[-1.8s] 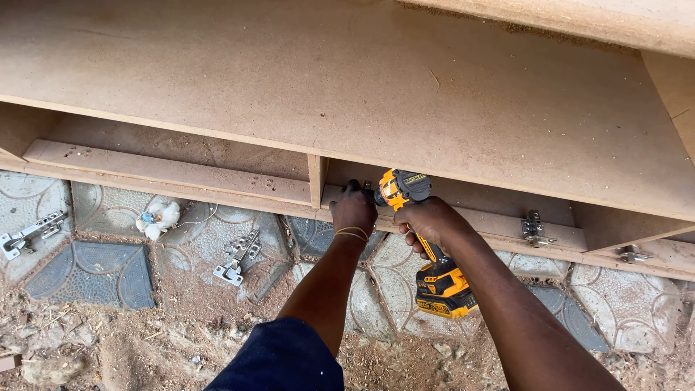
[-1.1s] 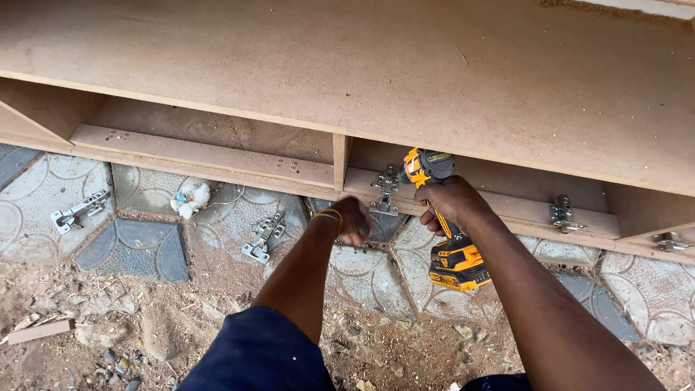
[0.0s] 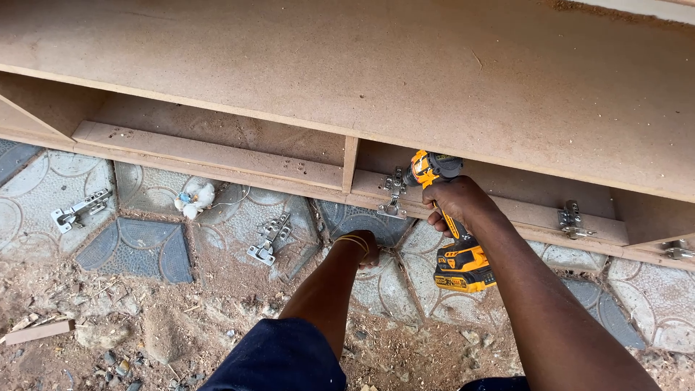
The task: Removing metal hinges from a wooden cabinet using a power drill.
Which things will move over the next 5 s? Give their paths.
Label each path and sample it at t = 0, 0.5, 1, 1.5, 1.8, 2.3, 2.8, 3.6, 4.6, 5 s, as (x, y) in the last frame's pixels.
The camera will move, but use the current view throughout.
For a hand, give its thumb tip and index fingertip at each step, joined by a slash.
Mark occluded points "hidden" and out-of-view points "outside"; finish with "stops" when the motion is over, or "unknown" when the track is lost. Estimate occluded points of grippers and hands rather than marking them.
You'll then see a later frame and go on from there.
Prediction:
left hand: (374, 264)/(369, 264) (382, 225)/(376, 226) (406, 201)/(404, 174) (403, 199)/(406, 175) (403, 197)/(407, 180) (403, 192)/(406, 180) (402, 187)/(406, 184) (361, 214)/(361, 214) (365, 219)/(363, 217) (382, 209)/(387, 204)
right hand: (430, 203)/(433, 207) (432, 204)/(434, 208) (431, 203)/(433, 208) (426, 190)/(430, 204) (430, 198)/(435, 203) (432, 199)/(436, 203) (433, 206)/(435, 211) (434, 208)/(437, 210) (419, 208)/(423, 210) (418, 205)/(422, 207)

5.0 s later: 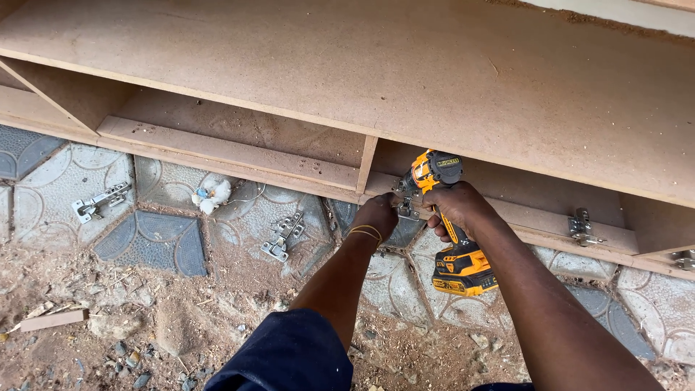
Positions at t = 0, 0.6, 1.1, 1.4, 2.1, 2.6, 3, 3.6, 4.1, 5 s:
left hand: (392, 210)/(397, 206) (393, 208)/(399, 213) (396, 211)/(401, 214) (400, 200)/(397, 189) (400, 192)/(401, 188) (397, 191)/(401, 192) (393, 193)/(398, 189) (399, 194)/(403, 190) (403, 195)/(405, 191) (399, 190)/(404, 190)
right hand: (428, 206)/(432, 209) (431, 204)/(433, 209) (415, 190)/(425, 205) (413, 194)/(425, 207) (413, 194)/(422, 207) (422, 209)/(428, 218) (424, 209)/(430, 216) (424, 206)/(426, 212) stops

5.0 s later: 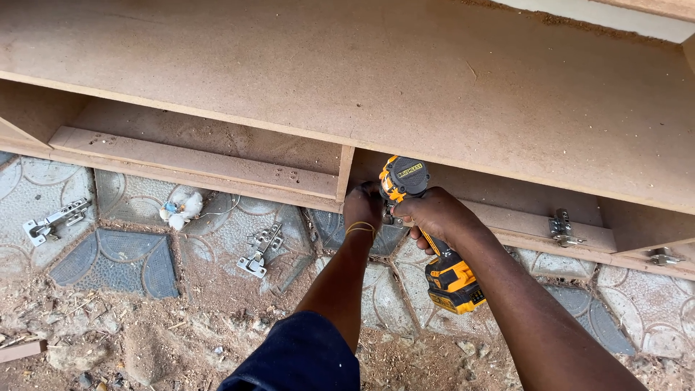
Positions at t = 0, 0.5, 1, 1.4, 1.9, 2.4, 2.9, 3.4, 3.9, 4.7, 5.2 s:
yellow and black cordless drill: (433, 240) (435, 240) (447, 244) (468, 245) (469, 245) (543, 288) (690, 327) outside outside outside (693, 291)
silver metal cabinet hinge: (389, 215) (389, 215) (389, 215) (395, 228) (393, 300) stops
left hand: (378, 196)/(383, 195) (345, 257)/(339, 254) (369, 226)/(362, 227) (371, 245)/(371, 240) (347, 290)/(348, 292) (455, 256)/(459, 254) (579, 243)/(561, 248) (560, 238)/(544, 247) (555, 239)/(552, 247) (558, 250)/(539, 249) (564, 252)/(547, 251)
right hand: (399, 215)/(408, 222) (405, 218)/(411, 220) (420, 223)/(429, 222) (439, 223)/(446, 224) (438, 227)/(446, 226) (511, 269)/(517, 267) (671, 290)/(667, 299) (678, 278)/(676, 296) (668, 265)/(665, 275) (672, 262)/(663, 266) (668, 262)/(658, 264)

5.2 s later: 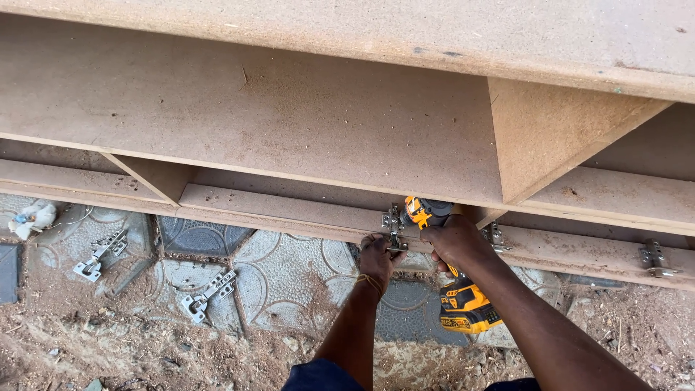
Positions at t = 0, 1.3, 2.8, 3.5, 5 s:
left hand: (387, 237)/(378, 237) (405, 239)/(405, 217) (385, 225)/(388, 225) (376, 291)/(380, 290) (390, 244)/(390, 218)
right hand: (426, 238)/(430, 242) (434, 242)/(437, 246) (434, 260)/(440, 254) (437, 260)/(442, 245) (427, 236)/(430, 239)

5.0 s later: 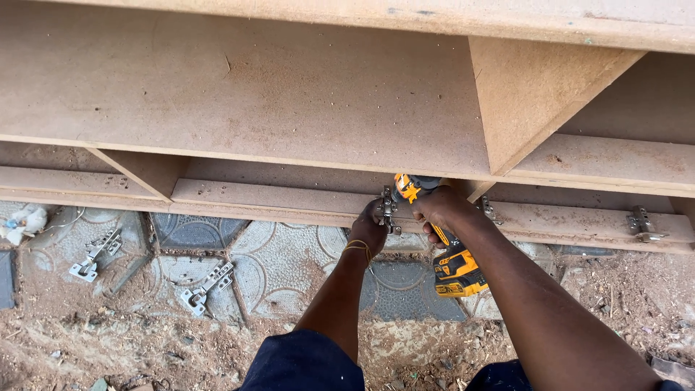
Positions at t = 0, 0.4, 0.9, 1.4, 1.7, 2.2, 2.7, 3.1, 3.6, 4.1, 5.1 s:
yellow and black cordless drill: (442, 235) (444, 236) (444, 238) (436, 241) (438, 242) (450, 245) (448, 243) (442, 242) (429, 240) stops
left hand: (384, 228)/(383, 203) (384, 229)/(383, 204) (389, 220)/(383, 207) (386, 210)/(378, 191) (384, 202)/(381, 198) (368, 206)/(368, 211) (364, 278)/(358, 280) (362, 266)/(357, 268) (373, 224)/(372, 201) (369, 225)/(374, 201) (381, 232)/(381, 207)
right hand: (419, 217)/(423, 219) (419, 218)/(423, 222) (419, 219)/(424, 222) (415, 221)/(417, 224) (411, 222)/(416, 224) (424, 227)/(431, 231) (420, 224)/(427, 228) (417, 224)/(422, 225) (403, 222)/(408, 223) stops

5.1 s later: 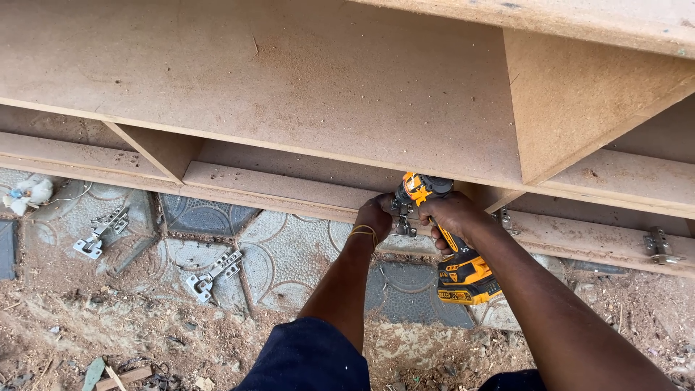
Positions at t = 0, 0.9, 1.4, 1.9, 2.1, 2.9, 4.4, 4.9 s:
left hand: (397, 229)/(399, 203) (396, 220)/(401, 200) (397, 213)/(399, 200) (390, 202)/(393, 194) (388, 200)/(390, 194) (387, 201)/(387, 196) (367, 268)/(368, 269) (394, 237)/(386, 238)
right hand: (426, 219)/(429, 224) (424, 219)/(430, 223) (421, 220)/(424, 224) (424, 231)/(428, 233) (420, 228)/(424, 231) (413, 218)/(416, 221) (419, 219)/(423, 223) (430, 228)/(435, 232)

